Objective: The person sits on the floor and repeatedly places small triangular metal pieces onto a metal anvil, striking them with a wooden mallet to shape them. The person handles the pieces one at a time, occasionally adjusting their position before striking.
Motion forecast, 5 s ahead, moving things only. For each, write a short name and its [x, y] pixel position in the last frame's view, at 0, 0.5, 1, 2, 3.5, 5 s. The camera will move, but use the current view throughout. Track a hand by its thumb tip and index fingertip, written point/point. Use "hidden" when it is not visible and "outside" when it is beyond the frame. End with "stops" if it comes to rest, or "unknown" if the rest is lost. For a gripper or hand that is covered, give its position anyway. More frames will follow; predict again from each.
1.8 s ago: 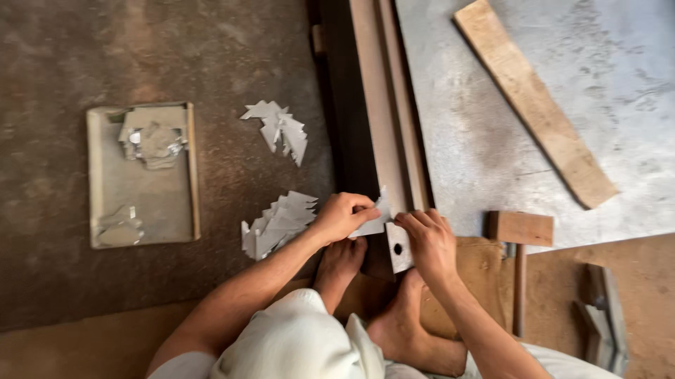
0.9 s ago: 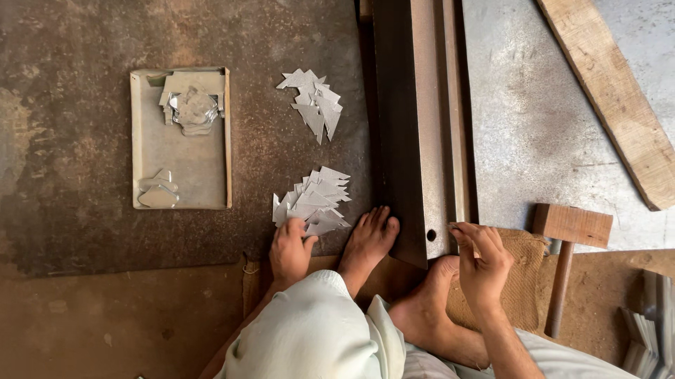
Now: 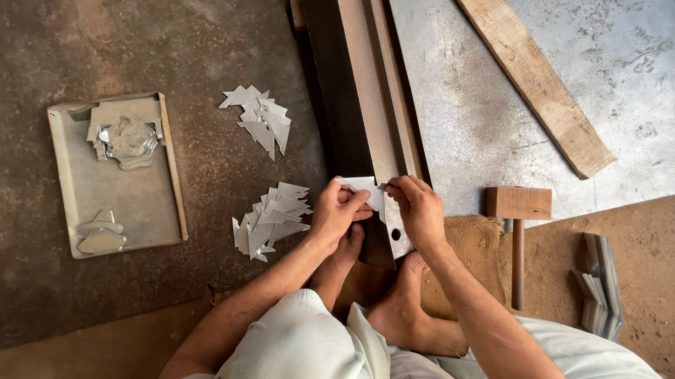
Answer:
small thin metal scribing tool: [384, 186] [390, 205] [396, 211] [394, 209] [415, 232] [391, 200]
notched triangular metal piece: [365, 192] [369, 193] [366, 181] [374, 216] [284, 123] [284, 123]
notched triangular metal piece: hidden hidden hidden hidden [288, 226] [370, 198]
left hand: [365, 193]/[360, 190] [370, 195]/[363, 195] [365, 181]/[363, 183] [378, 211]/[377, 204] [297, 234]/[286, 228] [371, 200]/[362, 200]
right hand: [391, 190]/[392, 184] [398, 205]/[395, 200] [403, 216]/[403, 211] [400, 211]/[398, 207] [418, 234]/[416, 233] [398, 208]/[397, 202]

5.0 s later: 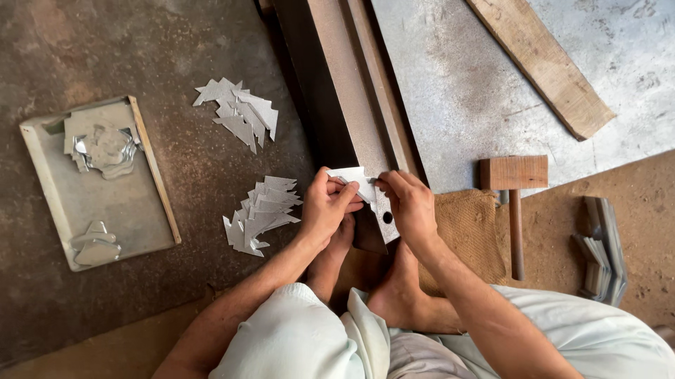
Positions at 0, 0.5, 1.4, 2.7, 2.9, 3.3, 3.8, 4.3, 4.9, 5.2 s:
small thin metal scribing tool: [374, 181] [377, 204] [373, 190] [384, 205] [383, 197] [371, 170] [371, 175] [380, 180] [379, 206] [402, 209]
notched triangular metal piece: [355, 180] [357, 181] [359, 205] [253, 109] [253, 109] [253, 109] [253, 109] [253, 109] [253, 109] hidden
notched triangular metal piece: hidden hidden hidden [267, 197] [329, 177] [349, 175] [353, 175] [354, 195] [313, 160] [199, 119]
left hand: [355, 183]/[346, 184] [355, 184]/[348, 183] [359, 198]/[359, 190] [257, 192]/[253, 185] [326, 178]/[307, 155] [349, 178]/[343, 176] [353, 178]/[346, 179] [356, 187]/[355, 186] [309, 157]/[309, 154] [224, 189]/[207, 185]
right hand: [382, 188]/[381, 183] [385, 209]/[381, 202] [387, 198]/[378, 193] [390, 210]/[390, 205] [388, 201]/[388, 196] [379, 175]/[379, 167] [380, 181]/[379, 176] [392, 184]/[387, 176] [393, 211]/[385, 203] [411, 214]/[407, 209]

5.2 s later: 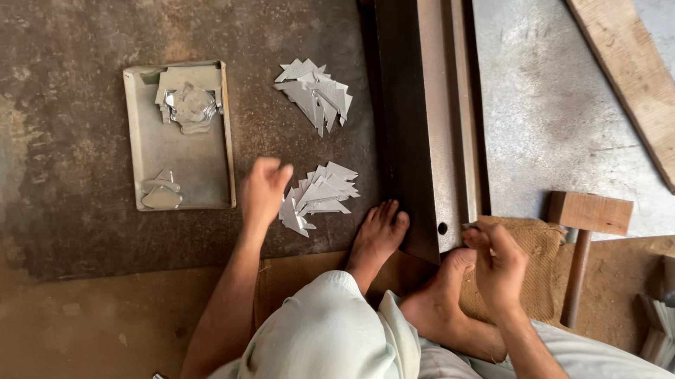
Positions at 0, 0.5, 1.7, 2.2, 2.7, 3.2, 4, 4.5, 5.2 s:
small thin metal scribing tool: [470, 225] [469, 220] [450, 203] [449, 188] [445, 222] [446, 190] [448, 202] [446, 235] [460, 232]
notched triangular metal piece: [292, 215] [267, 207] [431, 190] [430, 186] [432, 190] [425, 214] [428, 215] [424, 210] [336, 100]
left hand: [292, 167]/[276, 160] [279, 213]/[260, 209] [425, 187]/[423, 180] [430, 188]/[417, 186] [430, 191]/[421, 188] [431, 203]/[429, 200] [435, 207]/[431, 202] [429, 200]/[424, 198] [334, 214]/[333, 199]
right hand: [479, 232]/[476, 226] [473, 225]/[473, 222] [454, 211]/[454, 205] [457, 199]/[456, 190] [459, 231]/[453, 221] [458, 198]/[456, 188] [459, 211]/[454, 202] [463, 244]/[456, 235] [469, 236]/[466, 228]

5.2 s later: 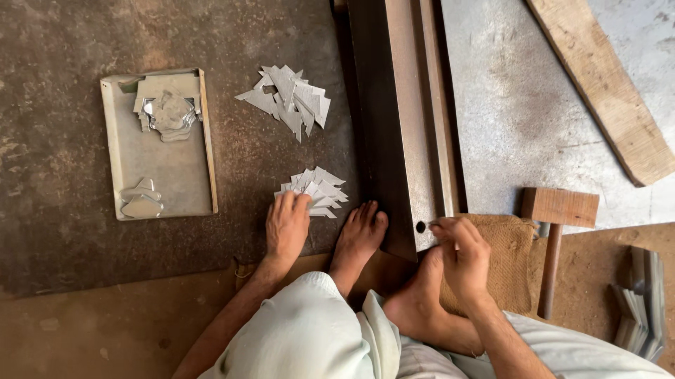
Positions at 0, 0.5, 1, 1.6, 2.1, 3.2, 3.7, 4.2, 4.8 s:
small thin metal scribing tool: [432, 226] [410, 207] [416, 184] [421, 220] [417, 202] [428, 224] [402, 204] [414, 186] [416, 223]
notched triangular metal piece: hidden [394, 188] [396, 180] [402, 185] [398, 206] [322, 102] stops
notched triangular metal piece: hidden hidden hidden hidden hidden [305, 194] [389, 199] [394, 186] [401, 189]
left hand: [312, 214]/[310, 199] [384, 195]/[381, 167] [397, 186]/[396, 181] [400, 186]/[395, 185] [400, 200]/[401, 194] [299, 205]/[288, 198] [380, 199]/[379, 174] [399, 190]/[392, 185] [403, 187]/[397, 187]
right hand: [441, 230]/[437, 222] [407, 216]/[409, 209] [430, 197]/[421, 185] [435, 231]/[429, 222] [431, 203]/[421, 197] [436, 228]/[433, 221] [401, 212]/[400, 209] [429, 201]/[420, 189] [427, 233]/[424, 223]

